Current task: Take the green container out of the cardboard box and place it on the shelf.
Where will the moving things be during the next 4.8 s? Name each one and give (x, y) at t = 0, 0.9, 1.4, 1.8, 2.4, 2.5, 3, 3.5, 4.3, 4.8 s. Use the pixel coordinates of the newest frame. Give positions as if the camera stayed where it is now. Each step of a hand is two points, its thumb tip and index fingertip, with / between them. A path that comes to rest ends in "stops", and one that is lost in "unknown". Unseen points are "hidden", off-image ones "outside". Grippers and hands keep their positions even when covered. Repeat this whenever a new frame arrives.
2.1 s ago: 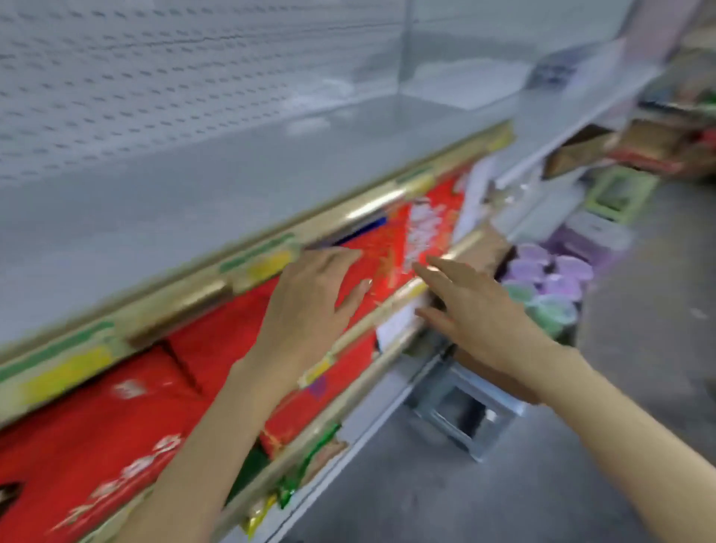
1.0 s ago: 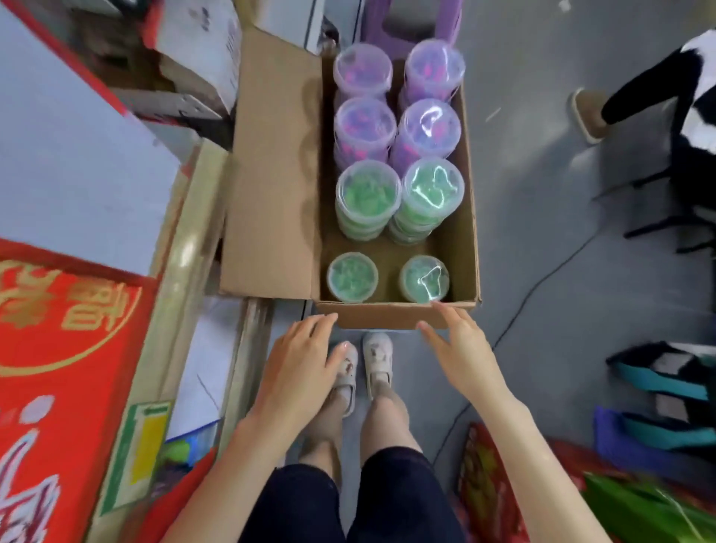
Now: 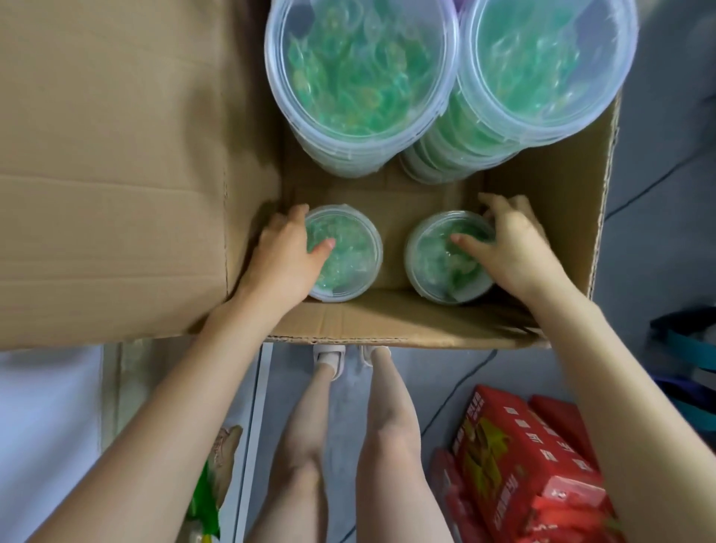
clear tub of green pods: (339, 253) (344, 240) (253, 389) hidden hidden hidden hidden hidden hidden hidden
clear tub of green pods: (450, 257) (439, 256) (595, 339) hidden hidden hidden hidden hidden hidden hidden
left hand: (333, 235)/(303, 199) (325, 231)/(323, 193) unknown
right hand: (451, 233)/(478, 191) (455, 227)/(477, 215) outside unknown

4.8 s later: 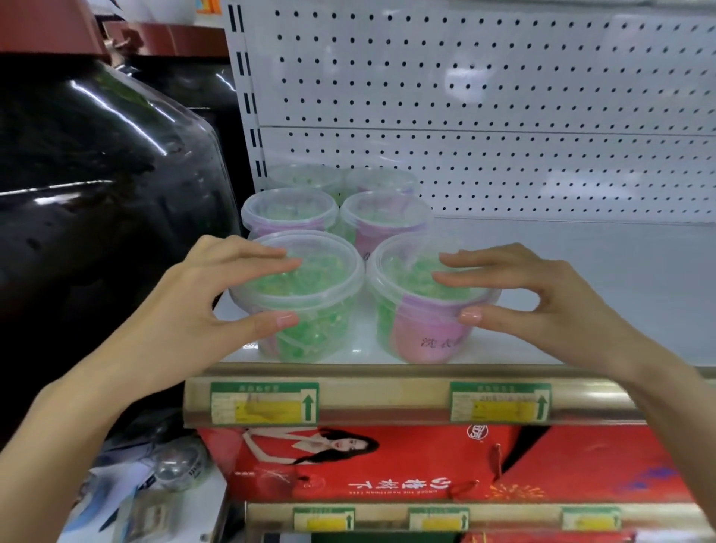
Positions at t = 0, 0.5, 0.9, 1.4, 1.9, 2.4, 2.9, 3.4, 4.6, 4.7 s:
clear tub of green pods: (302, 294) (286, 298) (284, 299) (273, 297) (270, 297) (278, 299) (289, 306) stops
clear tub of green pods: (430, 297) (416, 299) (414, 299) (401, 298) (397, 299) (395, 299) (403, 302) stops
left hand: (298, 319)/(309, 263) (258, 312)/(277, 252) (293, 320)/(279, 269) (273, 325)/(277, 260) (276, 318)/(271, 259) (300, 332)/(289, 254) outside/(698, 471) outside outside outside
right hand: (461, 317)/(433, 271) (434, 326)/(412, 270) (434, 325)/(411, 275) (415, 326)/(394, 275) (402, 326)/(388, 275) (413, 334)/(395, 265) outside outside outside outside

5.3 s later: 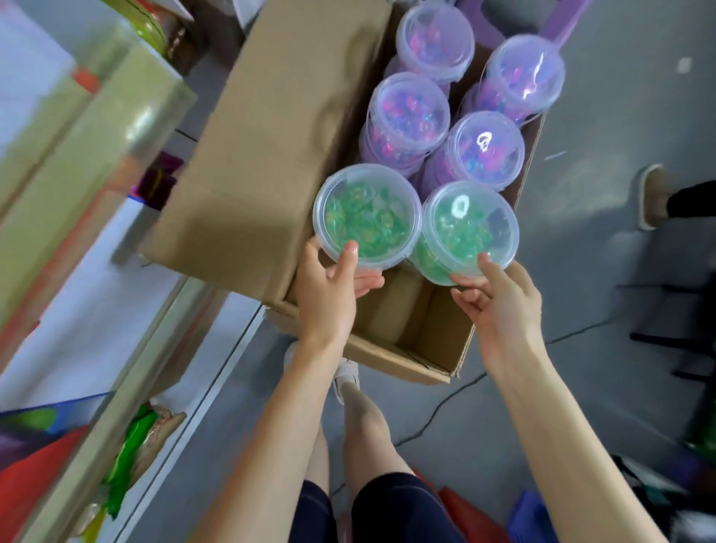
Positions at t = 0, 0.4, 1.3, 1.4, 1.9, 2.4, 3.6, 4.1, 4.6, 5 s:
clear tub of green pods: (367, 217) (91, 477) hidden hidden hidden hidden hidden hidden hidden hidden
clear tub of green pods: (469, 230) (400, 346) hidden hidden hidden hidden hidden hidden hidden hidden
left hand: (350, 240)/(344, 237) outside/(62, 526) unknown
right hand: (481, 255)/(485, 249) (439, 458)/(456, 371) unknown

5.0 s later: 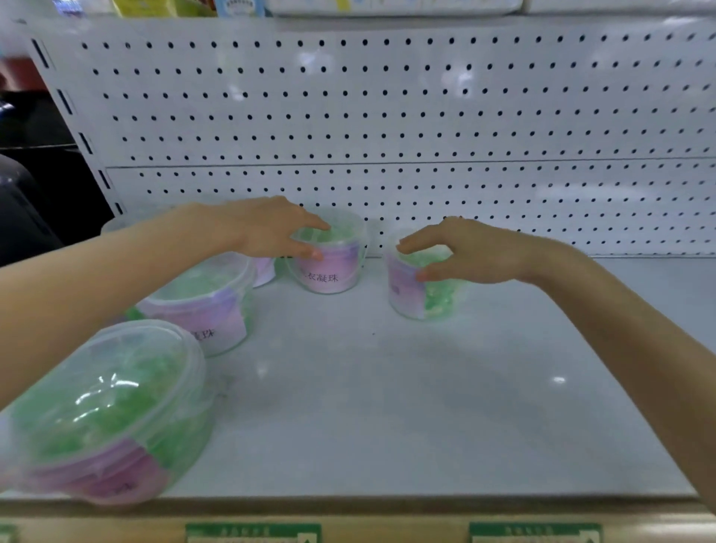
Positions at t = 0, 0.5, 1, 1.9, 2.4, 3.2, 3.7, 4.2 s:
clear tub of green pods: (424, 274) (422, 253) (405, 248) (411, 249) stops
left hand: (324, 253)/(331, 225) (329, 246)/(329, 219) (330, 246)/(325, 221) outside outside outside outside outside
right hand: (411, 277)/(397, 248) (420, 246)/(400, 225) (400, 245)/(385, 223) outside unknown

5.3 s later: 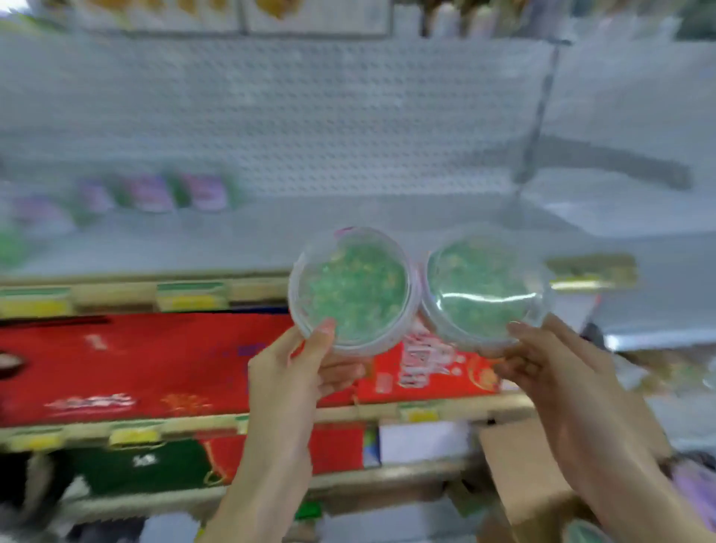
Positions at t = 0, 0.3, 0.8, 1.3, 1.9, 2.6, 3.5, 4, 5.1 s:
clear tub of green pods: (355, 291) (84, 235) (82, 214) (52, 190) (83, 190) (93, 189) (90, 189) (83, 185) hidden
clear tub of green pods: (484, 291) (263, 239) (169, 212) (150, 200) (150, 197) (147, 195) (148, 191) (143, 186) hidden
left hand: (334, 324)/(346, 321) (76, 251)/(77, 259) (65, 203)/(74, 217) (87, 186)/(101, 185) (120, 205)/(127, 192) (109, 201)/(129, 178) (104, 202)/(124, 179) (103, 199)/(123, 180) (475, 478)/(487, 443)
right hand: (506, 330)/(499, 324) (295, 246)/(293, 246) (192, 204)/(197, 212) (141, 201)/(166, 186) (142, 203)/(160, 189) (135, 206)/(162, 190) (159, 202)/(163, 184) (165, 197)/(166, 183) (565, 529)/(586, 499)

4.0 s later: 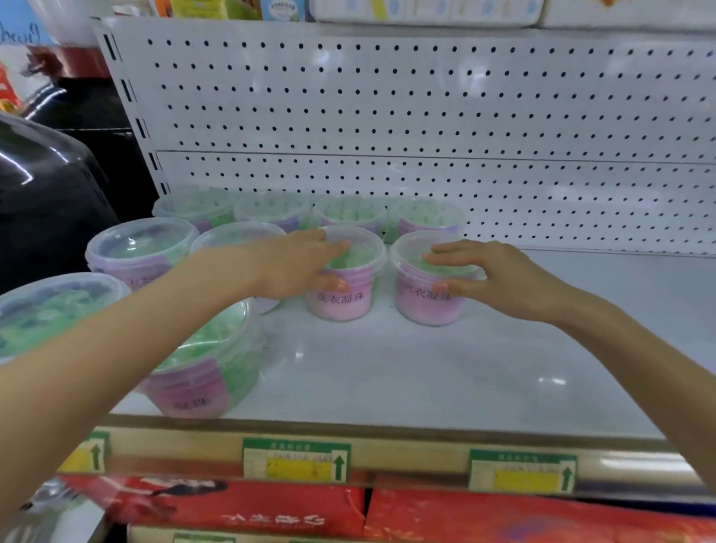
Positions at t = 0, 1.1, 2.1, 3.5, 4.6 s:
left hand: (348, 280)/(354, 242) outside outside outside outside
right hand: (433, 282)/(420, 253) outside outside outside unknown

